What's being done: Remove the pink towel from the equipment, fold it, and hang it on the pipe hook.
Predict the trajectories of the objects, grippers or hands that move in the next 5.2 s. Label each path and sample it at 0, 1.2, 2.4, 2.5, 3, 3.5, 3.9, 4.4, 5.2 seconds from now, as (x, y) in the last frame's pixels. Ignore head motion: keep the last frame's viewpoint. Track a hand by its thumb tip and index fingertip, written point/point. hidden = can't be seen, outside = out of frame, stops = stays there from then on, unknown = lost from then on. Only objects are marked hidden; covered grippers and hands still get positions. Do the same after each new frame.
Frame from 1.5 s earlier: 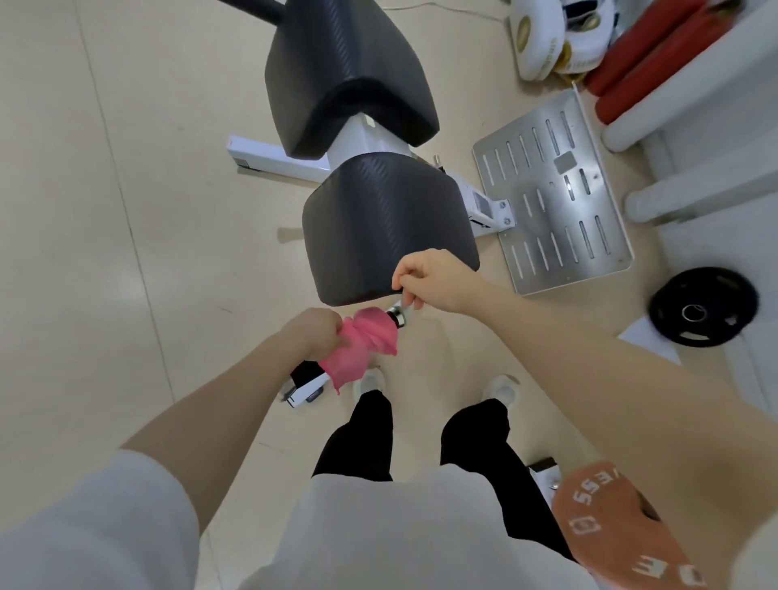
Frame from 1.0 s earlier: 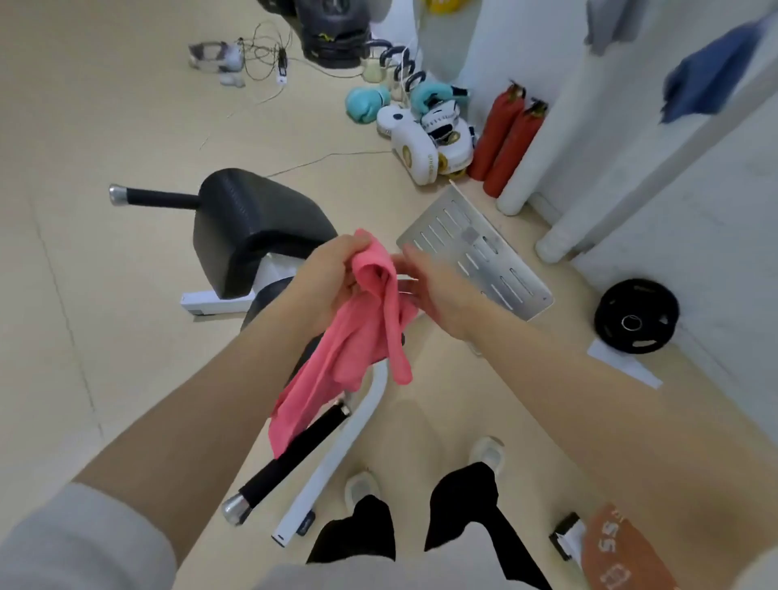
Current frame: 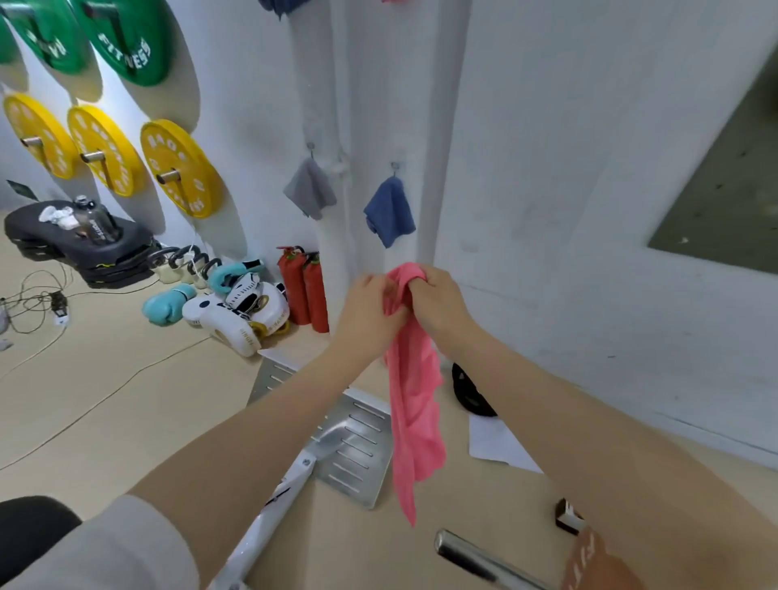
pink towel: (415, 389) (446, 298) (366, 234) (357, 232) (366, 224) (332, 216) (338, 230) (321, 219) (329, 210)
left hand: (405, 305)/(400, 301) (409, 246)/(417, 248) (358, 216)/(361, 222) (356, 225)/(354, 230) (360, 193)/(362, 183) (355, 191)/(358, 193) (349, 196)/(359, 199) (341, 191)/(352, 199) (339, 187)/(344, 189)
right hand: (411, 284)/(385, 290) (435, 243)/(424, 243) (419, 218)/(405, 219) (408, 225)/(396, 219) (390, 200)/(381, 190) (363, 202)/(357, 200) (342, 195)/(346, 203) (338, 188)/(344, 194) (341, 206)/(341, 208)

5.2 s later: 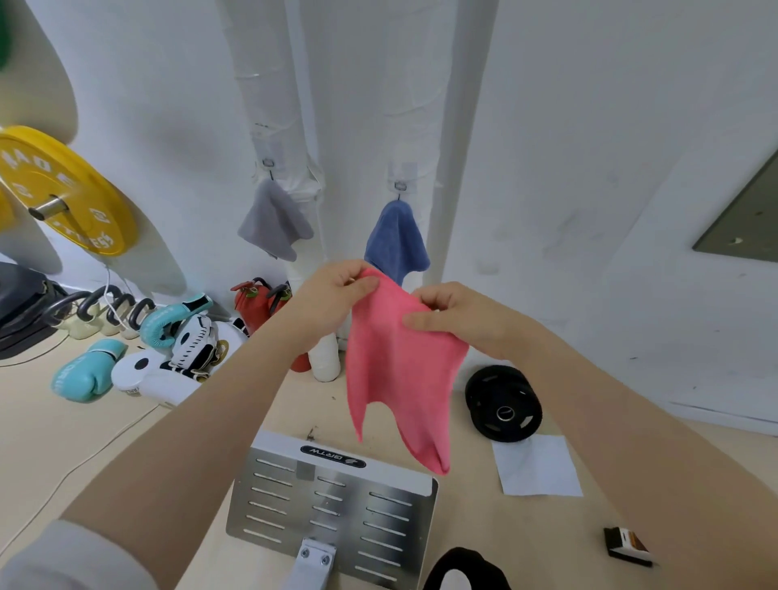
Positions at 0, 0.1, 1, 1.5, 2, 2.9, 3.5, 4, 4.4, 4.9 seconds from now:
pink towel: (401, 362) (393, 352) (378, 374) (389, 370) (408, 368) (425, 345) (406, 321) (397, 332) (386, 350) (409, 381)
left hand: (375, 276)/(389, 283) (359, 260)/(375, 266) (331, 278)/(323, 306) (332, 301)/(339, 307) (366, 303)/(361, 311) (387, 243)/(410, 259) (354, 234)/(384, 239) (294, 270)/(317, 274) (405, 283)/(415, 297) (397, 303)/(389, 286)
right hand: (396, 322)/(396, 325) (403, 341)/(399, 348) (430, 341)/(466, 350) (448, 321)/(454, 338) (495, 305)/(490, 302) (429, 378)/(440, 327) (416, 361)/(403, 372) (494, 303)/(483, 302) (419, 279)/(414, 290) (454, 292)/(454, 302)

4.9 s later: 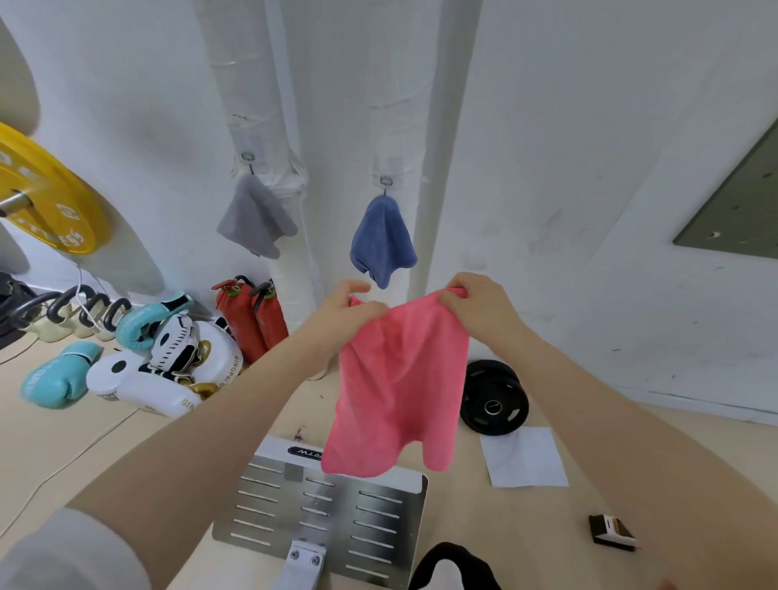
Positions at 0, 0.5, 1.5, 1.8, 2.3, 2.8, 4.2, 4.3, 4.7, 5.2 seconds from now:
pink towel: (399, 383) (399, 339) (410, 368) (401, 371) (436, 344) (452, 344) (421, 348) (420, 342) (420, 322) (406, 295)
left hand: (385, 304)/(376, 285) (323, 280)/(330, 287) (422, 287)/(440, 289) (398, 278)/(408, 271) (368, 275)/(381, 273) (388, 265)/(401, 265) (389, 287)/(400, 291) (386, 285)/(399, 288) (372, 266)/(373, 287) (380, 271)/(387, 254)
right hand: (444, 291)/(444, 301) (491, 293)/(484, 291) (417, 281)/(433, 292) (415, 323)/(427, 324) (439, 316)/(464, 320) (489, 259)/(484, 242) (457, 296)/(447, 292) (457, 288)/(449, 285) (462, 267)/(452, 270) (440, 265)/(422, 263)

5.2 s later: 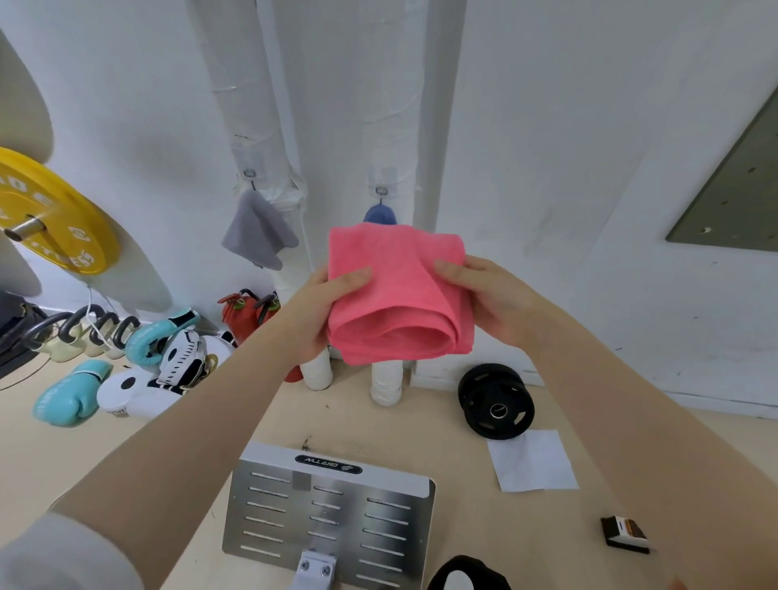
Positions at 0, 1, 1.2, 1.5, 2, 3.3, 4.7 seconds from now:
pink towel: (399, 292) (407, 295) (399, 285) (396, 285) (413, 285) (402, 245) outside
left hand: (373, 269)/(380, 255) (380, 269)/(397, 283) (372, 292)/(380, 275) (354, 274)/(369, 278) (340, 294)/(351, 276) (363, 259)/(380, 246) outside
right hand: (429, 263)/(413, 263) (438, 258)/(420, 256) (422, 270)/(411, 257) (439, 290)/(417, 249) (467, 280)/(458, 263) (445, 174)/(431, 179) outside

